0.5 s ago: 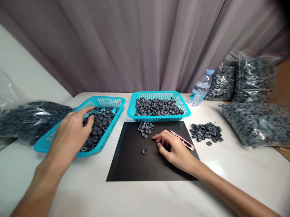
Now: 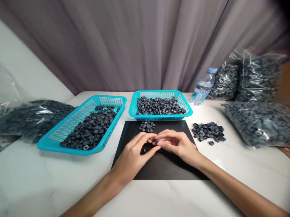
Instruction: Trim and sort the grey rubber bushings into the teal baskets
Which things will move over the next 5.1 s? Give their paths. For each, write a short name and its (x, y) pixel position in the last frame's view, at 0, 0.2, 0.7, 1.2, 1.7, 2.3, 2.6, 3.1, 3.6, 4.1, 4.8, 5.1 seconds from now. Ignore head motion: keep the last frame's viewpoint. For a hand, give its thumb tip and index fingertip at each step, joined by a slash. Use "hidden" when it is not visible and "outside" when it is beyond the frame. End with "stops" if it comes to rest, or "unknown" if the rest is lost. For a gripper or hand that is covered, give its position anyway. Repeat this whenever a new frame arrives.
grey rubber bushing: (155, 142) (156, 143) (157, 143) (156, 143) (154, 140) (148, 136) hidden hidden hidden hidden hidden hidden
left hand: (158, 149)/(158, 139) (157, 147)/(160, 140) (154, 142)/(158, 143) (156, 146)/(159, 142) (154, 141)/(157, 136) (149, 140)/(152, 133) (116, 121)/(117, 118) (146, 129)/(145, 122) (147, 127)/(148, 129) (143, 127)/(142, 124) (140, 125)/(142, 127) (141, 126)/(143, 127)
right hand: (159, 145)/(155, 140) (160, 145)/(157, 136) (161, 143)/(157, 134) (160, 145)/(158, 135) (161, 138)/(157, 136) (158, 143)/(150, 135) (155, 138)/(150, 127) (153, 139)/(146, 134) (154, 139)/(152, 141) (157, 135)/(155, 135) (149, 128)/(149, 130) (150, 126)/(150, 127)

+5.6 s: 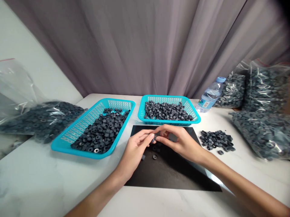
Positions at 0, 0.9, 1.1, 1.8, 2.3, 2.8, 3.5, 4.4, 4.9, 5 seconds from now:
grey rubber bushing: (153, 139) (152, 134) (155, 136) (155, 135) (155, 134) (157, 135) hidden hidden hidden hidden
grey rubber bushing: hidden (161, 136) (161, 135) (162, 135) (163, 129) hidden hidden hidden hidden hidden
left hand: (155, 135)/(158, 132) (157, 138)/(157, 132) (157, 139)/(158, 134) (158, 137)/(156, 135) (156, 133)/(157, 127) (157, 134)/(160, 132) (129, 119)/(127, 119) (157, 142)/(158, 138) (153, 133)/(154, 132) (153, 132)/(154, 132)
right hand: (157, 139)/(153, 134) (163, 134)/(163, 138) (163, 134)/(162, 137) (163, 133)/(162, 136) (165, 127)/(165, 132) (166, 138)/(158, 137) (166, 131)/(163, 131) (161, 139)/(159, 137) (147, 170)/(137, 163) (148, 169)/(138, 167)

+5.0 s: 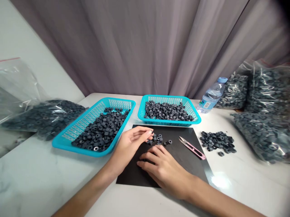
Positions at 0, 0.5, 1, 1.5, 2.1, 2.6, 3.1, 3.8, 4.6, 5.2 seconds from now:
grey rubber bushing: hidden hidden (151, 132) (152, 136) (153, 138) hidden hidden hidden hidden hidden
grey rubber bushing: hidden (157, 139) (160, 132) (157, 136) (158, 137) hidden hidden hidden hidden hidden
grey rubber bushing: hidden hidden hidden hidden hidden hidden hidden (165, 150) (167, 147) (167, 144)
grey rubber bushing: hidden hidden hidden hidden hidden (166, 144) (164, 144) (169, 152) (171, 148) (179, 148)
left hand: (152, 131)/(153, 132) (149, 130)/(152, 129) (156, 136)/(154, 130) (158, 141)/(157, 134) (157, 141)/(158, 136) (113, 119)/(110, 119) (151, 135)/(150, 131) (166, 153)/(166, 150) (165, 148)/(168, 145) (167, 144)/(166, 145)
right hand: (146, 168)/(136, 166) (160, 137)/(158, 134) (162, 133)/(159, 128) (160, 135)/(159, 133) (163, 130)/(160, 133) (168, 146)/(167, 138) (166, 143)/(166, 146) (173, 152)/(173, 152) (175, 150)/(170, 146) (183, 152)/(182, 153)

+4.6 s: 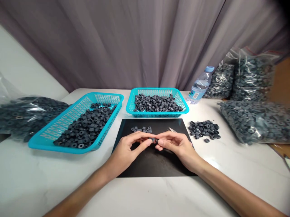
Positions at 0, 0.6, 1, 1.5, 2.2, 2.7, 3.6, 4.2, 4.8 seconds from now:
grey rubber bushing: (157, 140) (163, 140) (157, 147) hidden hidden hidden hidden hidden hidden
grey rubber bushing: hidden hidden hidden hidden hidden (148, 130) (154, 130) (150, 130) hidden
left hand: (151, 141)/(155, 138) (151, 137)/(151, 138) (159, 149)/(158, 140) (111, 114)/(110, 111) (144, 137)/(146, 131) (143, 134)/(143, 130) (147, 137)/(145, 131) (148, 138)/(149, 128) (147, 135)/(146, 132)
right hand: (160, 142)/(156, 139) (167, 144)/(165, 144) (164, 150)/(160, 149) (156, 133)/(150, 129) (147, 128)/(146, 130) (149, 130)/(147, 129) (153, 128)/(154, 130) (148, 129)/(154, 135) (159, 122)/(158, 122)

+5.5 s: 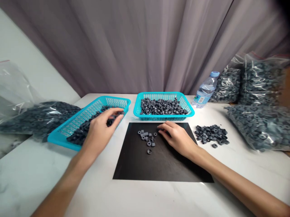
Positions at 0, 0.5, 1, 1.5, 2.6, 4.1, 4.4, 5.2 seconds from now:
left hand: (123, 117)/(125, 112) (154, 141)/(154, 132) (149, 141)/(152, 136) (145, 138)/(148, 132) (140, 134)/(147, 131) (150, 137)/(153, 133) (151, 138)/(154, 131) (154, 142)/(154, 136)
right hand: (161, 131)/(158, 130) (153, 136)/(152, 129) (157, 130)/(154, 125) (166, 125)/(162, 118) (157, 137)/(154, 139) (159, 136)/(155, 137) (159, 134)/(156, 136) (157, 137)/(157, 138)

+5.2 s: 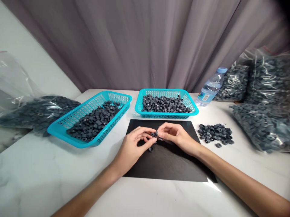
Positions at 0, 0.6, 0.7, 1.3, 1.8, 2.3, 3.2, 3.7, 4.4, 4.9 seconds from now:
grey rubber bushing: (154, 135) (152, 136) (152, 136) (151, 138) (152, 141) (152, 132) (152, 143) (142, 137) hidden hidden
left hand: (156, 139)/(155, 133) (153, 140)/(157, 135) (153, 139)/(156, 135) (152, 141)/(155, 135) (155, 144)/(159, 137) (151, 133)/(154, 132) (153, 134)/(159, 137) (144, 128)/(145, 129) (95, 111)/(99, 108) (106, 111)/(106, 110)
right hand: (159, 135)/(159, 135) (159, 134)/(158, 133) (160, 134)/(158, 132) (159, 136)/(157, 133) (159, 138)/(156, 135) (160, 133)/(159, 129) (157, 133)/(156, 130) (155, 131)/(154, 128) (153, 141)/(152, 142) (155, 140)/(154, 141)

